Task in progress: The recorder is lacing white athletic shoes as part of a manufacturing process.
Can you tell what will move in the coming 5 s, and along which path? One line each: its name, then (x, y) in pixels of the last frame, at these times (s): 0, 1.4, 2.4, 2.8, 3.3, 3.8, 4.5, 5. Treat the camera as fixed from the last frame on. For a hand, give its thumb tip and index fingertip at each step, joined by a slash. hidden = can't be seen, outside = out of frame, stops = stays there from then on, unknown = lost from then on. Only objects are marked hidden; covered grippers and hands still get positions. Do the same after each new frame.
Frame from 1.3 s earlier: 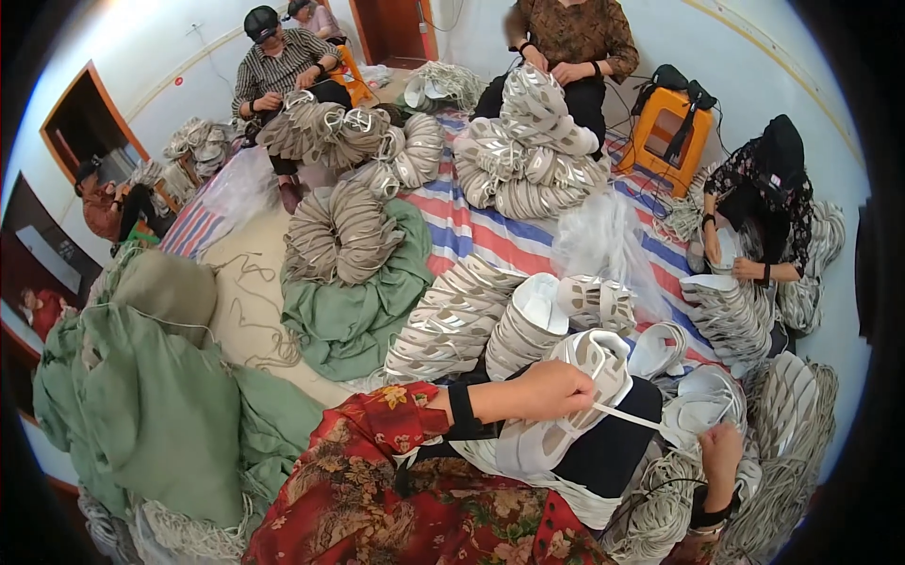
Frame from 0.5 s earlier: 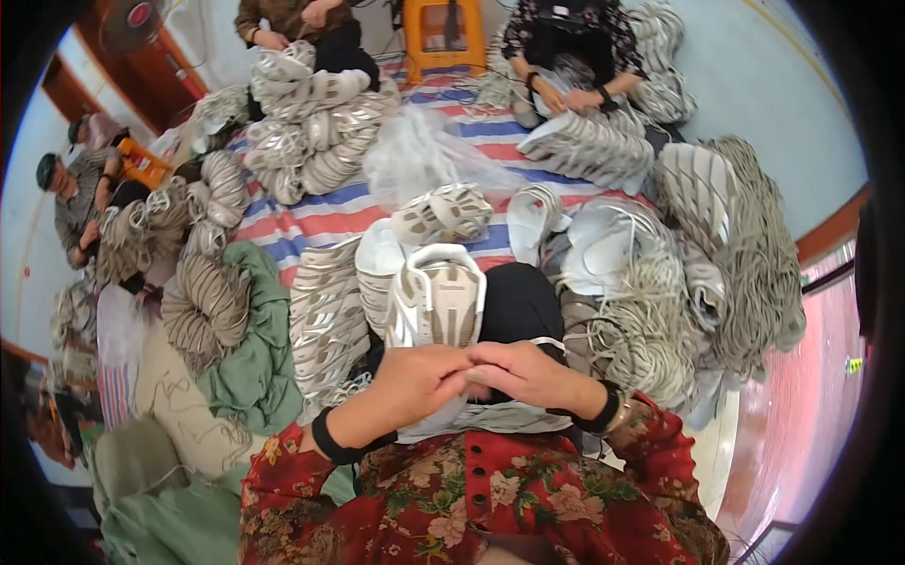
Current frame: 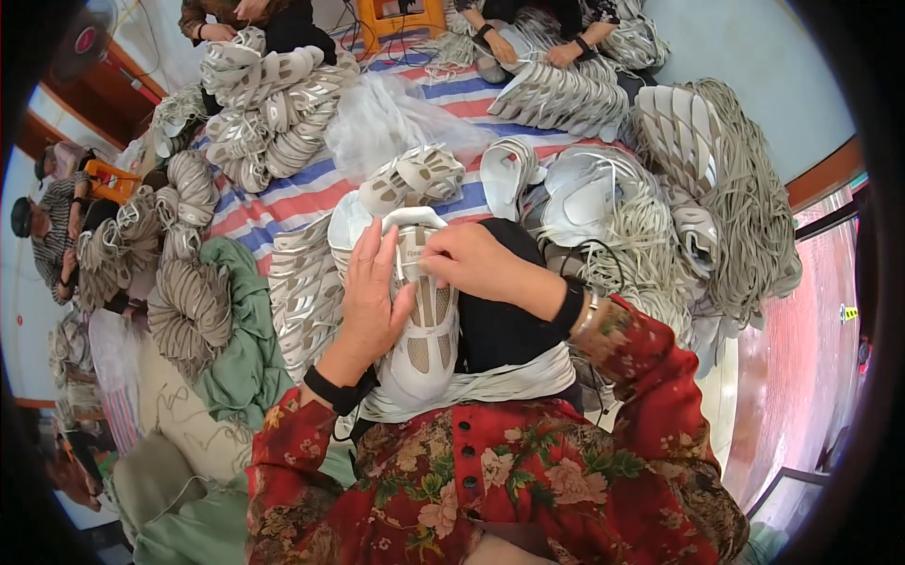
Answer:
flat off-white shoelace: (421, 266) (435, 322) (469, 304) (470, 314) (449, 324) (452, 322) (451, 326) (439, 325)
left hand: (407, 287)/(395, 230) (413, 317)/(393, 254) (438, 320)/(437, 304) (438, 324)/(435, 311) (429, 331)/(431, 319) (432, 322)/(425, 317) (430, 321)/(422, 318) (400, 319)/(384, 329)
right hand: (421, 260)/(430, 266) (441, 317)/(445, 317) (478, 286)/(470, 286) (474, 291)/(468, 294) (464, 314)/(452, 316) (467, 321)/(453, 312) (466, 326)/(451, 318) (472, 352)/(460, 342)

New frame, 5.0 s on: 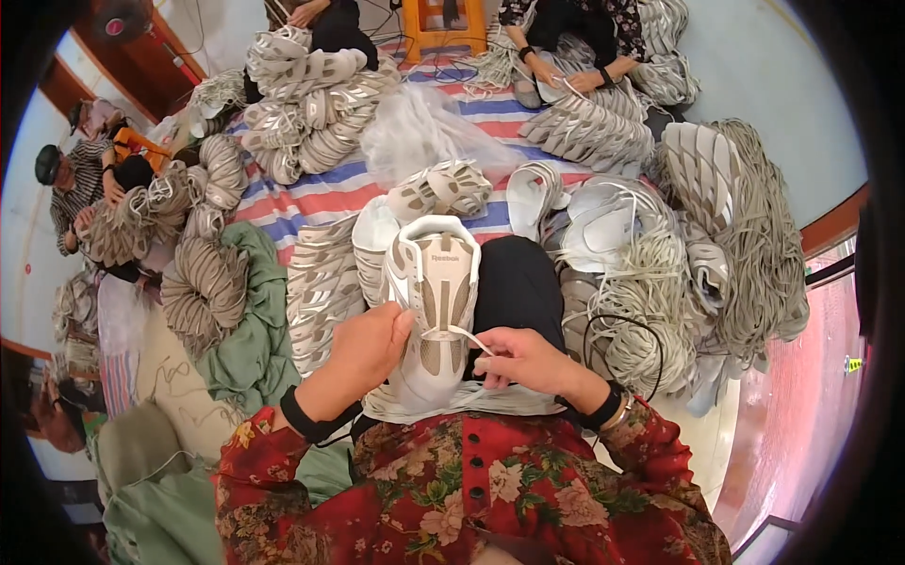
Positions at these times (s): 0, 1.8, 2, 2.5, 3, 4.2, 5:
flat off-white shoelace: (452, 332) (449, 337) (443, 329) (467, 333) (464, 340) (460, 346) (489, 335)
left hand: (416, 321)/(398, 329) (178, 287)/(182, 275) (394, 254)/(405, 242) (451, 320)/(447, 315) (449, 325)/(449, 320) (453, 328)/(452, 323) (475, 329)/(469, 322)
right hand: (481, 361)/(470, 351) (743, 274)/(737, 260) (507, 307)/(494, 281) (493, 335)/(488, 331) (485, 342)/(488, 341) (472, 347)/(477, 346) (488, 336)/(490, 335)

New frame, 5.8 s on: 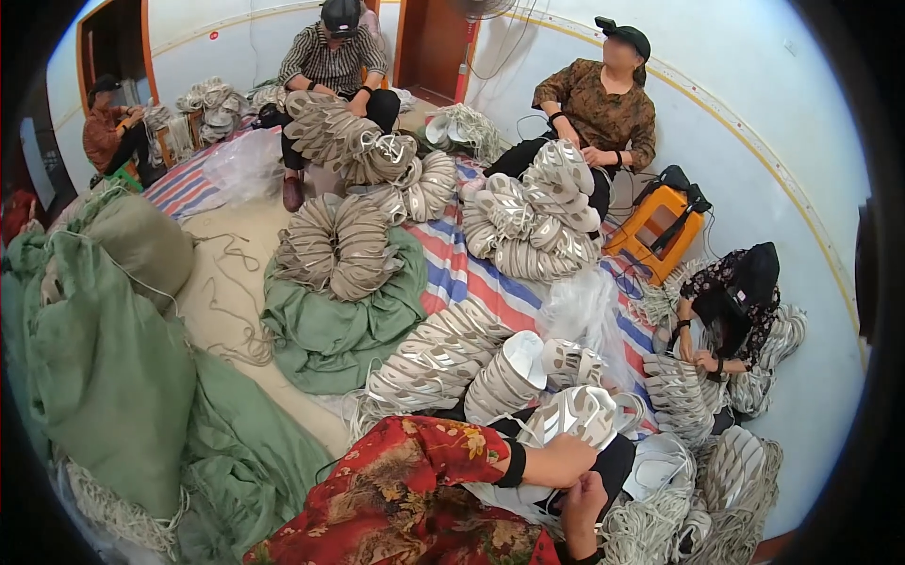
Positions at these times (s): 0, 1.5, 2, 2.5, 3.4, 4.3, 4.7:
white and beige sneaker upper: (563, 435) (560, 451) (579, 445) (566, 445) (559, 447) (570, 443) (567, 441)
flat off-white shoelace: (566, 487) (563, 469) (564, 475) (561, 471) (564, 465) stops
left hand: (570, 477)/(573, 466) (596, 406)/(599, 400) (557, 430)/(568, 425) (540, 452)/(529, 457) (538, 455)/(526, 456) (550, 448)/(540, 447) (550, 459)/(563, 441)
right hand: (578, 476)/(576, 482) (572, 478)/(581, 471) (738, 479)/(734, 471) (551, 512)/(547, 509) (582, 435)/(562, 437) (576, 454)/(555, 455) (568, 461)/(553, 460)

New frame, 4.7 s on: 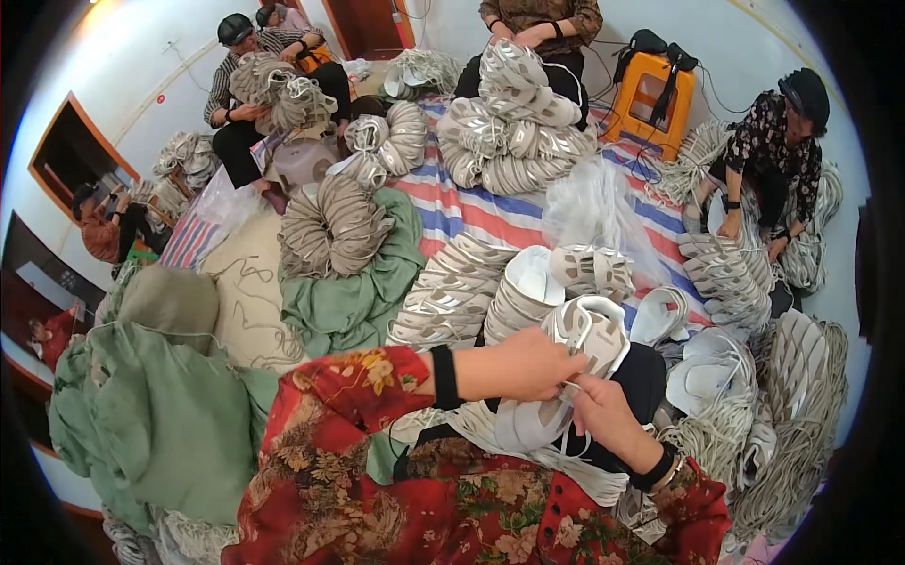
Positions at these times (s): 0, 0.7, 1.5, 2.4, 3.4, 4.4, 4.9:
flat off-white shoelace: (571, 388) (563, 370) (610, 358) (610, 363) (636, 400) (581, 391) (591, 398)
left hand: (555, 389)/(565, 367) (541, 396)/(551, 384) (611, 315)/(618, 322) (560, 381)/(587, 348) (628, 385)/(617, 400) (530, 366)/(539, 352) (561, 388)/(577, 370)
right hand: (575, 390)/(560, 391) (555, 387)/(558, 381) (644, 306)/(636, 315) (684, 278)/(675, 276) (757, 354)/(754, 330) (596, 406)/(588, 418) (606, 408)/(591, 414)

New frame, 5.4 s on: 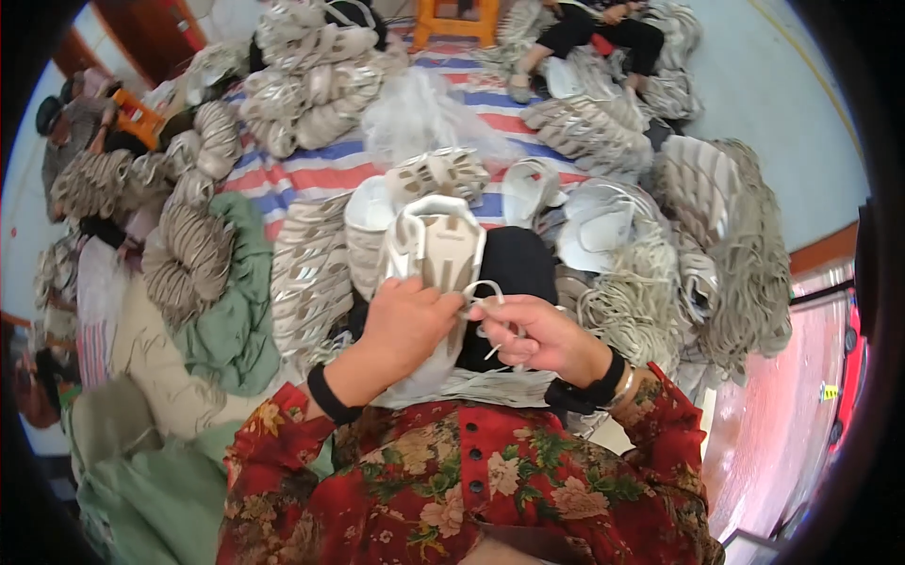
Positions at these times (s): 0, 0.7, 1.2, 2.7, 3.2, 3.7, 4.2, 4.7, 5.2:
flat off-white shoelace: (472, 302) (447, 263) (434, 236) (445, 321) (421, 313) (449, 316) (436, 318) stops
left hand: (441, 324)/(446, 307) (425, 336)/(415, 310) (411, 331)/(399, 299) (100, 351)/(100, 357) (341, 270)/(351, 277) (371, 304)/(375, 310) (374, 314)/(376, 316) (387, 308)/(385, 318) (394, 303)/(383, 309)
right hand: (480, 306)/(466, 320) (439, 186)/(465, 217) (433, 154)/(473, 193) (776, 268)/(764, 284) (456, 345)/(465, 329) (782, 321)/(776, 308) (749, 296)/(747, 286) (476, 299)/(472, 291) (466, 309)/(469, 309)

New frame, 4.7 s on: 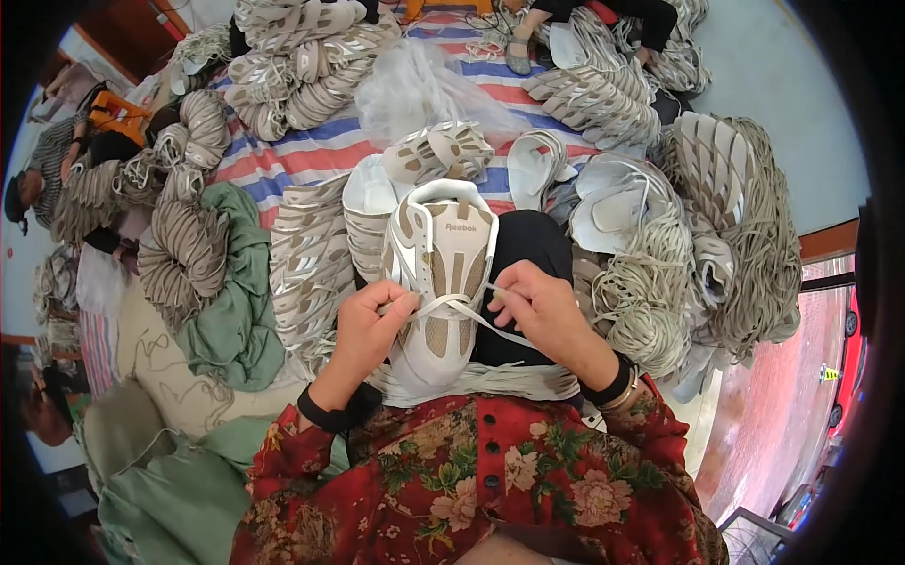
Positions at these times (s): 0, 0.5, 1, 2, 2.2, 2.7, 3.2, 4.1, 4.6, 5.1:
flat off-white shoelace: (452, 304) (456, 308) (454, 309) (452, 311) (451, 310) (448, 311) (457, 314) (460, 283) (452, 291) (462, 295)
left hand: (411, 300)/(408, 309) (419, 295)/(407, 301) (409, 296)/(401, 288) (433, 253)/(428, 251) (430, 260)/(425, 255) (430, 264)/(427, 272) (460, 286)/(453, 271) (239, 173)/(246, 177) (226, 222)/(230, 200) (415, 306)/(415, 296)
right hand: (507, 291)/(502, 282) (495, 300)/(498, 299) (487, 307)/(487, 296) (474, 307)/(470, 297) (478, 304)/(474, 296) (475, 298)/(471, 295) (485, 297)/(481, 293) (583, 256)/(573, 250) (681, 239)/(677, 221) (499, 345)/(493, 332)

